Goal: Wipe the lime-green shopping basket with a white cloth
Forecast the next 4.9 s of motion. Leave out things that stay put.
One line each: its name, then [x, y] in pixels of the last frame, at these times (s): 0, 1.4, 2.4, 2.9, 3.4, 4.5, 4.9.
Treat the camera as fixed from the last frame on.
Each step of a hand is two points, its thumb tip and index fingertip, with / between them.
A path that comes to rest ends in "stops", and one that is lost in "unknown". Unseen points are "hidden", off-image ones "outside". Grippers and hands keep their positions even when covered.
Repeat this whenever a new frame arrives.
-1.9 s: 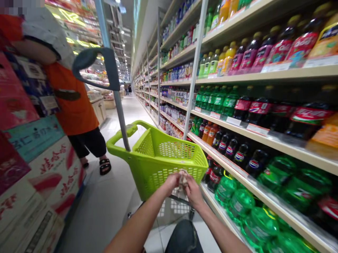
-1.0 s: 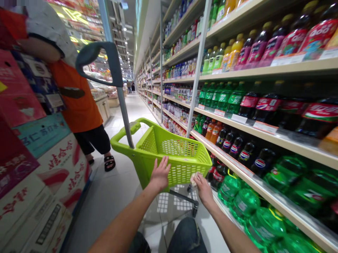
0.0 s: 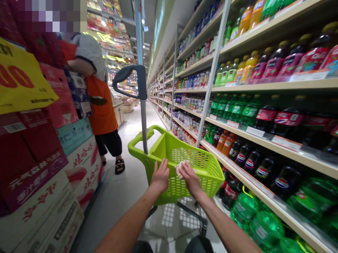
lime-green shopping basket cart: [177, 166] [178, 167] [182, 167] [180, 165] [175, 161] [167, 162] [165, 162]
white cloth: [180, 169] [180, 165] [157, 120] [166, 147] [175, 158] [153, 153] [163, 151]
left hand: [167, 178]/[169, 173] [138, 161]/[140, 149] [147, 163]/[146, 155] [153, 164]/[152, 153] [166, 169]/[161, 152] [153, 152]/[157, 148] [164, 154]/[167, 152]
right hand: [184, 179]/[178, 175] [184, 169]/[180, 163] [155, 133]/[148, 124] [163, 158]/[157, 151] [174, 168]/[169, 160] [181, 151]/[182, 143] [177, 153]/[177, 144]

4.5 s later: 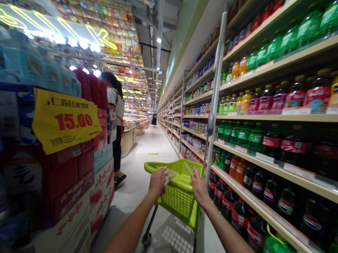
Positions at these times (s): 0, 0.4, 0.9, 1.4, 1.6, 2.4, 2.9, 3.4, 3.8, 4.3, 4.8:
lime-green shopping basket cart: [180, 186] [179, 186] [182, 194] [182, 198] [186, 200] [184, 192] [183, 186] [185, 188] [193, 190] [190, 193] [186, 192]
white cloth: [167, 176] [176, 175] [174, 179] [165, 182] [193, 184] [174, 176] [177, 175] [193, 178] [194, 181] [202, 182] [191, 176]
left hand: [168, 175]/[171, 172] [177, 178]/[180, 176] [176, 178]/[177, 175] [171, 175]/[171, 176] [191, 184]/[190, 184] [176, 174]/[177, 175] [180, 175]/[181, 175] [192, 178]/[193, 177] [194, 180]/[195, 178] [200, 183]/[200, 180] [186, 166]/[188, 167]
right hand: [193, 175]/[193, 168] [189, 177]/[189, 169] [194, 183]/[195, 173] [203, 189]/[202, 179] [203, 187]/[203, 181] [206, 188]/[203, 178] [208, 185]/[205, 175] [207, 186]/[204, 174] [211, 188]/[210, 174] [216, 190]/[214, 176] [194, 187]/[199, 171]

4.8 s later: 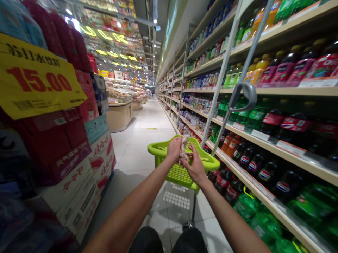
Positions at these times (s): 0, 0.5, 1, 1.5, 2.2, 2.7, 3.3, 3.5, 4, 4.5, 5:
lime-green shopping basket cart: [180, 162] [180, 162] [175, 162] [176, 170] [167, 182] [173, 183] [173, 183] [172, 186] [170, 185] [179, 181] [178, 181]
white cloth: [184, 148] [184, 148] [209, 160] [213, 165] [183, 166] [209, 169] [213, 168] [184, 166] [182, 165] [175, 163] [190, 166]
left hand: [179, 139]/[182, 140] [188, 152]/[188, 149] [162, 150]/[161, 149] [167, 163]/[161, 158] [160, 173]/[157, 165] [162, 173]/[159, 164] [158, 172]/[157, 164] [158, 173]/[156, 164] [183, 170]/[182, 158] [178, 164]/[180, 160] [187, 166]/[188, 162]
right hand: [185, 158]/[191, 144] [191, 147]/[194, 140] [206, 160]/[202, 153] [207, 171]/[202, 162] [188, 175]/[180, 168] [206, 178]/[200, 170] [214, 177]/[207, 169] [190, 178]/[183, 171] [180, 175]/[185, 156] [205, 173]/[209, 157] [207, 174]/[211, 160]

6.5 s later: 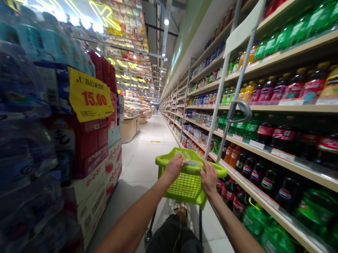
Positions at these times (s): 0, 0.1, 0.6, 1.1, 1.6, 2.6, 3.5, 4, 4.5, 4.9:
lime-green shopping basket cart: [186, 176] [186, 176] [185, 171] [175, 167] [173, 171] [175, 172] [181, 175] stops
white cloth: [185, 162] [187, 161] [183, 161] [187, 163] [184, 166] [186, 171] [164, 173] [151, 171] [157, 170] [200, 173]
left hand: [180, 161]/[181, 159] [184, 161]/[184, 160] [182, 163]/[182, 164] [189, 166]/[191, 165] [187, 169]/[189, 165] [181, 174]/[184, 170] [158, 176]/[162, 171] [152, 175]/[155, 168] [156, 174]/[160, 167] [199, 178]/[200, 170]
right hand: [202, 169]/[202, 160] [202, 169]/[202, 160] [204, 164]/[202, 158] [202, 164]/[198, 164] [214, 169]/[208, 170] [196, 174]/[195, 169] [197, 178]/[197, 171] [200, 180]/[198, 172] [204, 181]/[200, 172] [201, 186]/[205, 174]

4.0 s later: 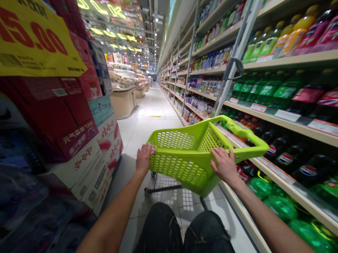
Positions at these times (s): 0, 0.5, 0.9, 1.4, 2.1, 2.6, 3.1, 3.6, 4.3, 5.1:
white cloth: [152, 150] [159, 148] [214, 153] [258, 143] [230, 156] [225, 157] [218, 154] [197, 161] [174, 157] [156, 168]
left hand: [153, 154]/[156, 147] [158, 153]/[162, 145] [212, 158]/[214, 149] [192, 159]/[191, 147] [185, 163]/[187, 148] unknown
right hand: [212, 160]/[210, 151] [217, 161]/[213, 151] [217, 168]/[221, 154] [261, 153]/[259, 140] [233, 168]/[225, 158] [227, 169]/[221, 161] [218, 166]/[212, 160] [199, 170]/[193, 164] [176, 169]/[170, 165] [156, 174]/[152, 170]

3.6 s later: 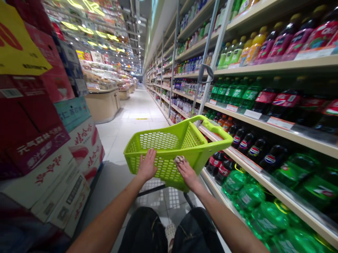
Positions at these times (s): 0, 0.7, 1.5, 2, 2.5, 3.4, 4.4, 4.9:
white cloth: [179, 160] [156, 159] [139, 172] [147, 162] [160, 153] [184, 150] [196, 160] [213, 141]
left hand: [155, 166]/[156, 151] [133, 166]/[135, 151] [124, 163]/[132, 149] [130, 165]/[140, 153] [143, 165]/[150, 151] [158, 167]/[165, 151] [198, 157]/[201, 156] [178, 160]/[175, 145]
right hand: [181, 168]/[175, 164] [158, 170]/[153, 167] [138, 178]/[135, 175] [151, 172]/[146, 168] [164, 168]/[159, 164] [188, 168]/[182, 161] [200, 169]/[195, 156] [215, 147]/[209, 139]

